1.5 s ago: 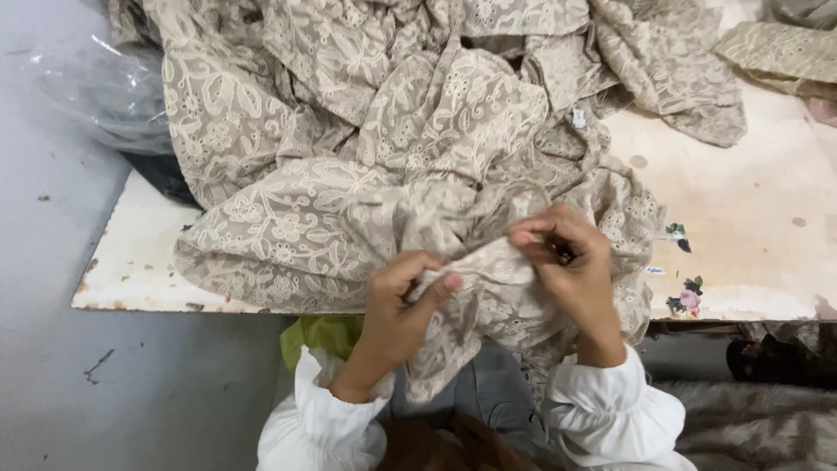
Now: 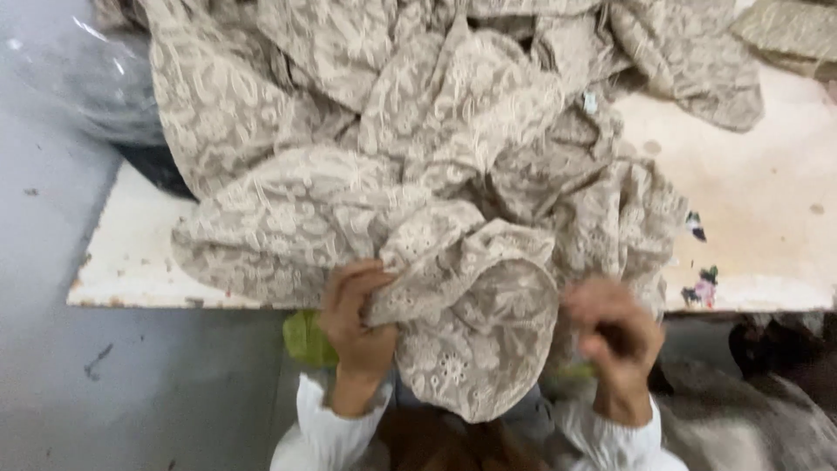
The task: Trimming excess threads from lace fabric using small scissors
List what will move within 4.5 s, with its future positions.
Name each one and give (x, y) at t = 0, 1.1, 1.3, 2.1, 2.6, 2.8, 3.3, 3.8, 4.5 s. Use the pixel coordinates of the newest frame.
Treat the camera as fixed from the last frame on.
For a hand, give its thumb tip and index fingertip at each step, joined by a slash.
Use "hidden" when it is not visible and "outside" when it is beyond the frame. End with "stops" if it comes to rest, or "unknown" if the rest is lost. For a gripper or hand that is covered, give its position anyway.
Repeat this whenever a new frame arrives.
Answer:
beige embroidered lace garment: (464, 249) (457, 248) (457, 239) (456, 234) (456, 236) stops
small dark thread snips: (612, 340) (581, 353) (500, 324) (509, 288) (497, 298) (496, 295) (510, 291) (518, 301) (495, 314)
left hand: (376, 307)/(392, 273) (380, 275)/(368, 274) (392, 273)/(380, 273) (429, 303)/(441, 305) (424, 308)/(433, 325) (420, 316)/(432, 325) (425, 311)/(432, 326) (429, 305)/(431, 330) (420, 307)/(424, 329)
right hand: (568, 350)/(570, 312) (547, 375)/(528, 362) (454, 317)/(459, 308) (470, 292)/(469, 278) (481, 305)/(471, 293) (480, 307)/(474, 296) (484, 316)/(477, 290) (508, 315)/(505, 296) (477, 328)/(490, 317)

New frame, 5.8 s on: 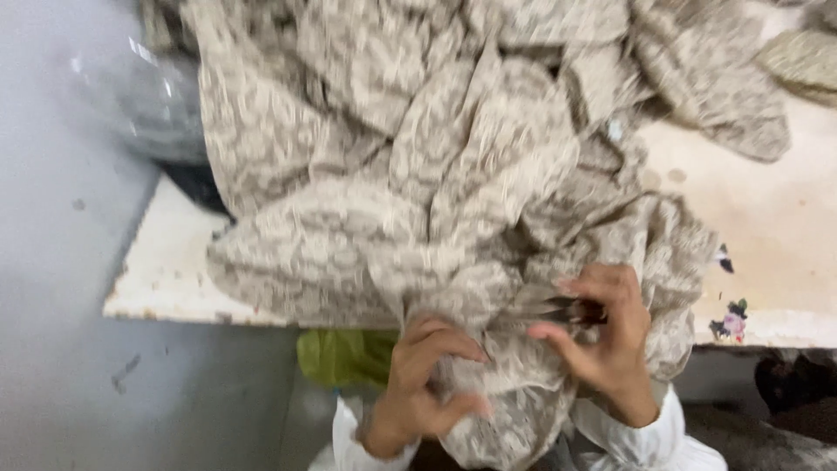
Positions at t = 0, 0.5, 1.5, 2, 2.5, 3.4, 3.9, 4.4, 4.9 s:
beige embroidered lace garment: (484, 272) (493, 260) (520, 229) (544, 138) (495, 179) (465, 120) (535, 84) (522, 131) (504, 168)
small dark thread snips: (565, 311) (562, 167) (701, 181) (817, 105) (756, 185) (635, 113) (626, 169) (616, 231) (605, 300)
left hand: (482, 370)/(469, 348) (498, 378)/(429, 305) (469, 204)/(429, 152) outside (414, 148)/(413, 148) outside outside (361, 65)/(362, 50) (450, 243)/(425, 244)
right hand: (540, 317)/(567, 284) (532, 171)/(517, 148) (644, 191)/(643, 172) (784, 105)/(810, 77) (753, 154)/(738, 166) (621, 107)/(627, 106) unknown

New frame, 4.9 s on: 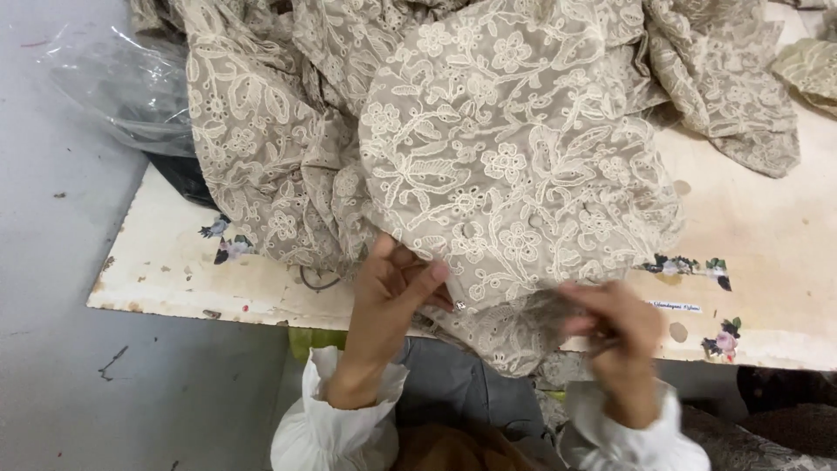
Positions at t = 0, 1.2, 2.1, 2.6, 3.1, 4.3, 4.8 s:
beige embroidered lace garment: (504, 196) (497, 225) (507, 222) (499, 219) (507, 223) (495, 241) (471, 215)
small dark thread snips: (599, 332) (649, 337) (702, 295) (667, 295) (722, 263) (743, 238) (675, 275)
left hand: (445, 271)/(419, 269) (383, 294)/(326, 260) (450, 249)/(433, 273) (317, 274)/(325, 242) (492, 345)/(479, 332) (347, 252)/(328, 292) (567, 294)/(563, 226)
right hand: (582, 306)/(567, 291) (650, 298)/(634, 301) (645, 283)/(652, 274) (680, 270)/(657, 266) (728, 214)/(723, 221) (706, 232)/(703, 225) (615, 244)/(609, 240)

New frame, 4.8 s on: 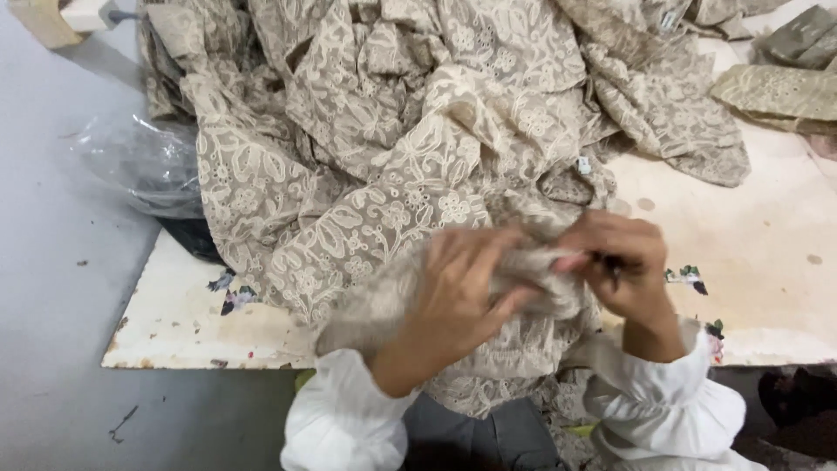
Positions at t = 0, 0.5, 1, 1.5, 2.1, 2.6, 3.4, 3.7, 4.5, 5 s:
beige embroidered lace garment: (438, 235) (454, 253) (467, 253) (463, 260) (471, 239) stops
small dark thread snips: (613, 268) (571, 179) (751, 265) (576, 322) (592, 319) (630, 349) (572, 315) (570, 314) (567, 311) (577, 314)
left hand: (524, 293)/(510, 234) (435, 321)/(430, 341) (332, 285)/(344, 291) (344, 245)/(337, 257) (535, 323)/(535, 312) (530, 316)/(531, 302) (549, 316)/(558, 291) (541, 313)/(547, 296) (536, 321)/(540, 310) (543, 326)/(543, 309)
right hand: (562, 248)/(557, 245) (545, 162)/(546, 156) (677, 225)/(684, 235) (561, 292)/(551, 279) (562, 309)/(553, 292) (607, 384)/(618, 322) (557, 317)/(577, 312) (568, 341)/(604, 318) (563, 322)/(586, 300) (576, 316)/(590, 309)

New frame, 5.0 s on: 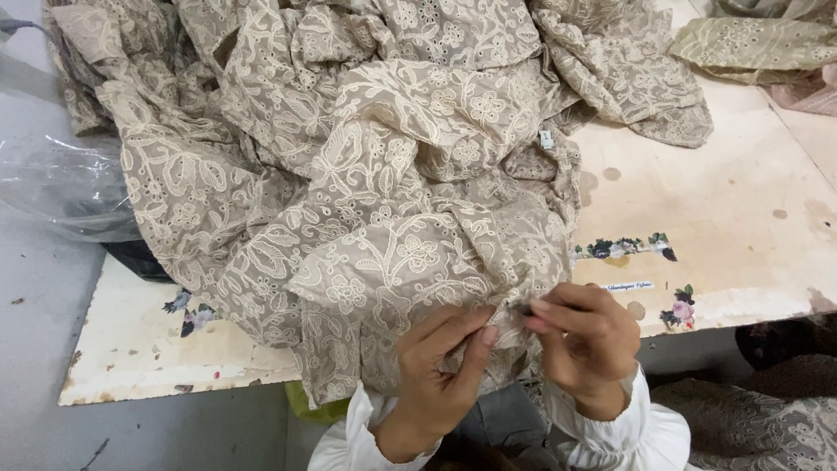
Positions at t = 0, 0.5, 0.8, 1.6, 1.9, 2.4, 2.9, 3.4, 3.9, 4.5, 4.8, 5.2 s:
beige embroidered lace garment: (418, 242) (424, 237) (426, 237) (421, 239) (408, 251) (385, 262) (369, 285) (478, 201) (434, 247) (430, 256) (420, 253) (430, 257)
small dark thread snips: (531, 311) (564, 329) (534, 323) (537, 293) (530, 279) (500, 216) (555, 224) (611, 232) (669, 241) (643, 287) (627, 281) (627, 282)
left hand: (494, 330)/(495, 311) (499, 326)/(499, 335) (508, 331)/(495, 347) (475, 346)/(472, 341) (359, 309)/(369, 314) outside unknown
right hand: (531, 313)/(544, 306) (542, 353)/(577, 311) (521, 326)/(540, 318) (521, 322)/(517, 256) (494, 288)/(484, 291) (454, 213)/(457, 208) (392, 268)/(375, 267) (730, 69)/(754, 23) (633, 235)/(625, 237) (596, 280)/(586, 287) (585, 279)/(578, 284) (580, 275)/(575, 292)

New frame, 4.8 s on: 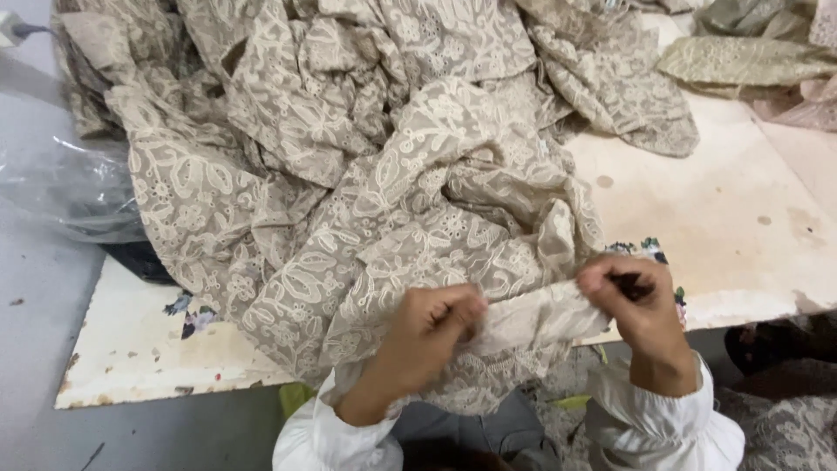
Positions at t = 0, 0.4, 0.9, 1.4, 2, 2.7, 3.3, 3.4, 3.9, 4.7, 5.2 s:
beige embroidered lace garment: (432, 255) (442, 259) (440, 263) (439, 267) (417, 272) (442, 286) (441, 286) (433, 272) (438, 265) (444, 243) (411, 149)
small dark thread snips: (630, 283) (630, 283) (621, 339) (584, 351) (501, 203) (717, 271) (647, 312) (601, 327) (575, 308) (554, 29) hidden
left hand: (480, 299)/(482, 331) (456, 295)/(445, 336) (480, 326)/(481, 349) (395, 314)/(387, 319) outside/(305, 454) (288, 308)/(286, 305) (378, 315)/(378, 255) (484, 358)/(477, 293) (459, 340)/(473, 321) (462, 339)/(427, 302) (217, 178)/(186, 126)
right hand: (590, 281)/(583, 286) (585, 277)/(581, 294) (559, 318)/(568, 279) (568, 325)/(574, 315) (493, 197)/(476, 179) (674, 272)/(673, 274) (602, 320)/(595, 314) (559, 339)/(552, 332) (518, 323)/(511, 283) (542, 51)/(517, 15) outside

